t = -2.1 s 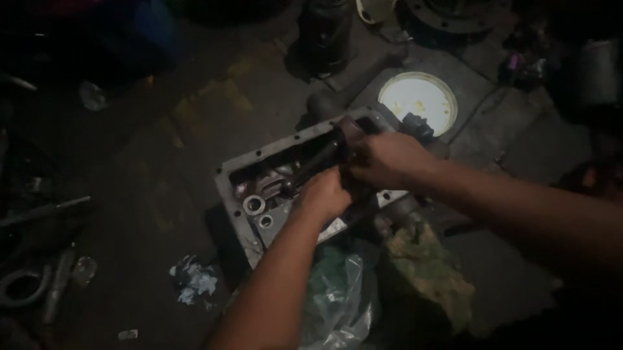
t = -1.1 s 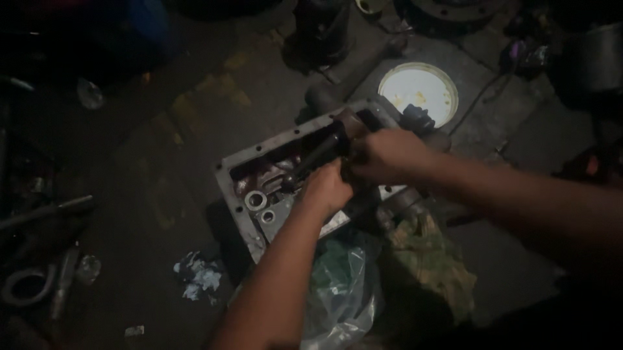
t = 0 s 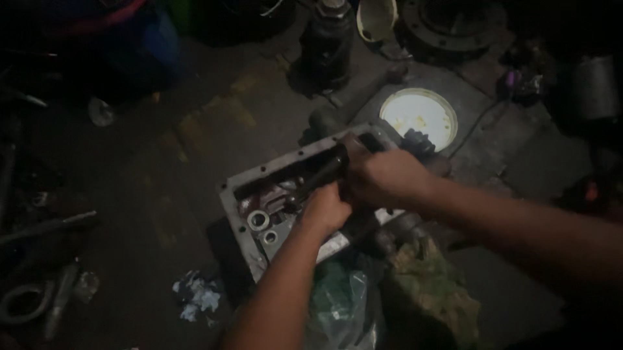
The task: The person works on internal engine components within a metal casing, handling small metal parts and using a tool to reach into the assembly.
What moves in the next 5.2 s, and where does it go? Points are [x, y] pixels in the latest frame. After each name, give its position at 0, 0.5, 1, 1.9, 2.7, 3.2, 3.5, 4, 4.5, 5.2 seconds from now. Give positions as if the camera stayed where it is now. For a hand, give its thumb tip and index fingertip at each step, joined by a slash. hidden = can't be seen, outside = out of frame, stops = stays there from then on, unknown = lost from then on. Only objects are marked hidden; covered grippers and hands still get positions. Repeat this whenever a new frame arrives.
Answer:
green-handled screwdriver: hidden [357, 178] [362, 175] [389, 153] [382, 181] [380, 177] [395, 175] [397, 162] [384, 166] [394, 164]
left hand: [344, 205]/[343, 187] [346, 194]/[341, 184] [345, 195]/[338, 188] [356, 193]/[350, 186] [356, 192]/[351, 190] [362, 192]/[350, 181] [329, 185]/[317, 176] [308, 193]/[300, 179] [318, 159]/[310, 143] [275, 165]/[274, 176]
right hand: [356, 189]/[357, 179] [355, 192]/[358, 184] [360, 189]/[363, 178] [390, 162]/[389, 147] [404, 202]/[407, 190] [381, 182]/[376, 173] [395, 183]/[401, 185] [392, 174]/[399, 177] [389, 177]/[387, 166] [393, 175]/[399, 178]

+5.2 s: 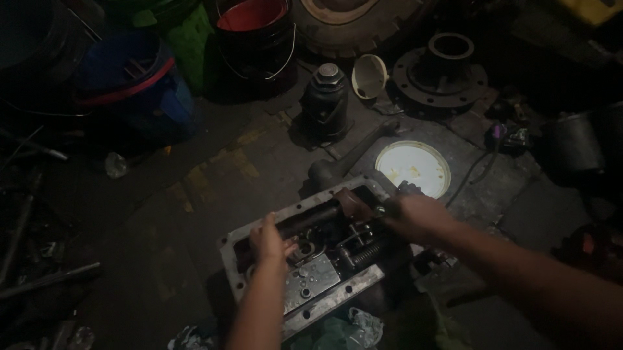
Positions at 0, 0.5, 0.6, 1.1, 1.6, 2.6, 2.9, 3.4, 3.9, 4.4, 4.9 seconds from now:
green-handled screwdriver: [386, 209] [370, 190] [360, 188] [360, 213] [361, 216] [362, 217] [355, 214] [286, 236] [292, 222] [308, 232] [312, 229]
small silver metal part: hidden hidden hidden hidden hidden hidden [272, 243] [255, 249] [266, 242] [276, 237] [283, 250]
left hand: [273, 211]/[272, 220] [301, 223]/[301, 226] [305, 225]/[306, 229] [322, 235]/[318, 236] [388, 334]/[373, 328] [272, 254]/[284, 243] [260, 246]/[262, 238] [253, 255]/[255, 237] [279, 261]/[278, 258] [279, 241]/[279, 234] [284, 253]/[282, 247]
right hand: [384, 220]/[391, 222] [362, 200]/[363, 196] [350, 196]/[355, 188] [353, 228]/[357, 219] [351, 231]/[354, 217] [355, 230]/[355, 219] [346, 226]/[348, 216] [279, 249]/[282, 238] [286, 232]/[292, 226] [304, 243]/[306, 232] [299, 234]/[309, 228]

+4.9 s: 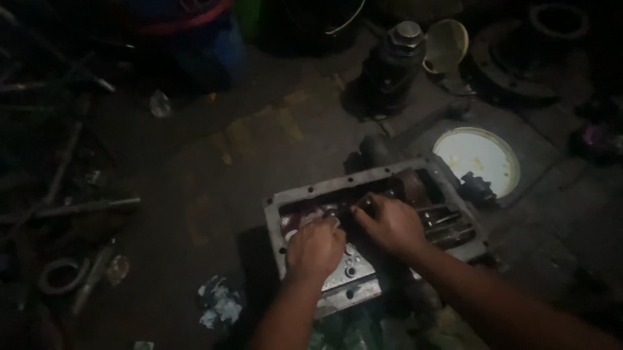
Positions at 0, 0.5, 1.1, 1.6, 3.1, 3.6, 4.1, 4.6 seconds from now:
green-handled screwdriver: [367, 204] [367, 202] [359, 201] [362, 197] [361, 192] [364, 204] stops
small silver metal part: [333, 222] [350, 217] hidden hidden [343, 218] stops
left hand: [335, 225]/[331, 218] [354, 220]/[349, 209] [346, 223]/[345, 210] [351, 222]/[346, 215] [346, 219]/[340, 207] [350, 217]/[341, 218] [350, 214]/[345, 215] [345, 214]/[341, 213]
right hand: [354, 207]/[362, 203] [357, 212]/[359, 203] [351, 213]/[361, 196] [353, 209]/[353, 199] [356, 204]/[362, 195] [364, 216]/[362, 202] [367, 215]/[366, 206] [369, 215]/[373, 207]

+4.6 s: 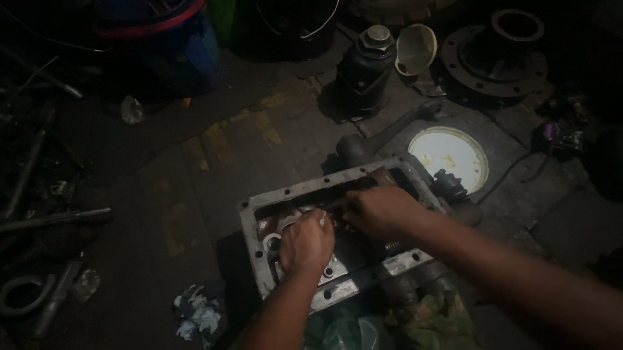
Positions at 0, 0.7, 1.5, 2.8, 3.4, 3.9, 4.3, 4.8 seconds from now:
green-handled screwdriver: [345, 205] [347, 221] [347, 218] hidden hidden hidden hidden [350, 209]
left hand: [325, 217]/[321, 217] [326, 239]/[329, 226] [324, 236]/[327, 224] [356, 242]/[357, 230] [372, 237]/[374, 211] [360, 262]/[366, 241] [362, 251]/[361, 236] [359, 245]/[348, 236]
right hand: [348, 217]/[352, 209] [348, 234]/[350, 223] [345, 232]/[349, 214] [305, 206]/[326, 195] [302, 206]/[336, 212] [313, 202]/[340, 202] [317, 214]/[339, 201] [335, 221]/[340, 212]

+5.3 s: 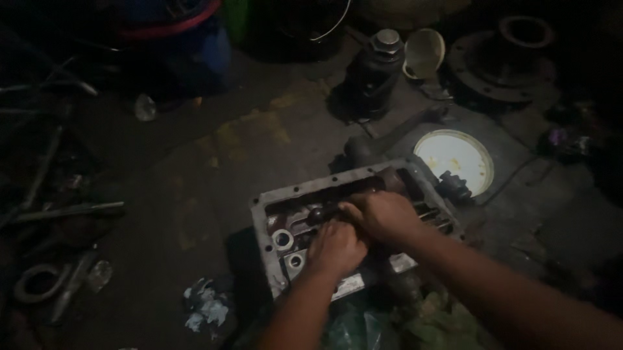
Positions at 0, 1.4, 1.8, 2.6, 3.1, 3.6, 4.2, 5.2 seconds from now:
green-handled screwdriver: [350, 202] [358, 222] [353, 222] [359, 220] [364, 216] [363, 216] [361, 216] [374, 177]
small silver metal part: hidden hidden hidden [313, 207] [315, 230] [336, 233] [333, 228] [313, 229]
left hand: [363, 239]/[351, 231] [334, 223]/[326, 224] [333, 222]/[325, 224] [312, 207]/[314, 216] [322, 232]/[316, 226] [336, 255]/[330, 237] [333, 239]/[326, 225] [315, 234]/[309, 232]
right hand: [344, 208]/[351, 206] [357, 231]/[357, 216] [356, 231]/[357, 216] [355, 232]/[356, 216] [358, 228]/[360, 215] [356, 228]/[360, 216] [355, 228]/[357, 216] [370, 190]/[369, 180]

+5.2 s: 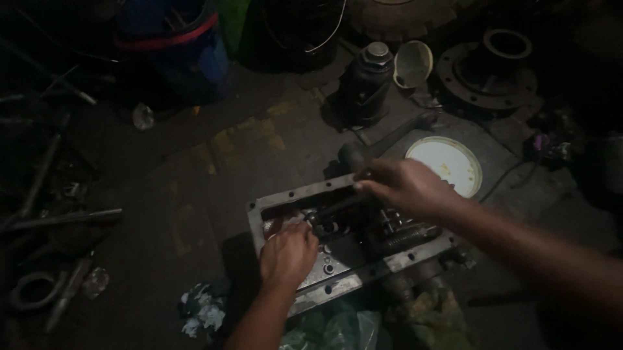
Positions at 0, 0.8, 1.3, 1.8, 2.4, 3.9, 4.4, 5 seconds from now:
green-handled screwdriver: [366, 177] [415, 159] [415, 176] [448, 157] [440, 186] [331, 208] [336, 211] [334, 206]
small silver metal part: [309, 227] [314, 226] [309, 225] [345, 221] [364, 221] hidden hidden hidden
left hand: [310, 232]/[304, 230] [318, 230]/[310, 230] [314, 229]/[305, 228] [353, 224]/[344, 225] [385, 229]/[361, 224] [337, 222]/[334, 235] [340, 220]/[335, 221] [336, 215]/[333, 220]
right hand: [362, 189]/[362, 180] [396, 168]/[400, 167] [404, 190]/[403, 186] [449, 148]/[449, 148] [440, 190]/[439, 199] unknown

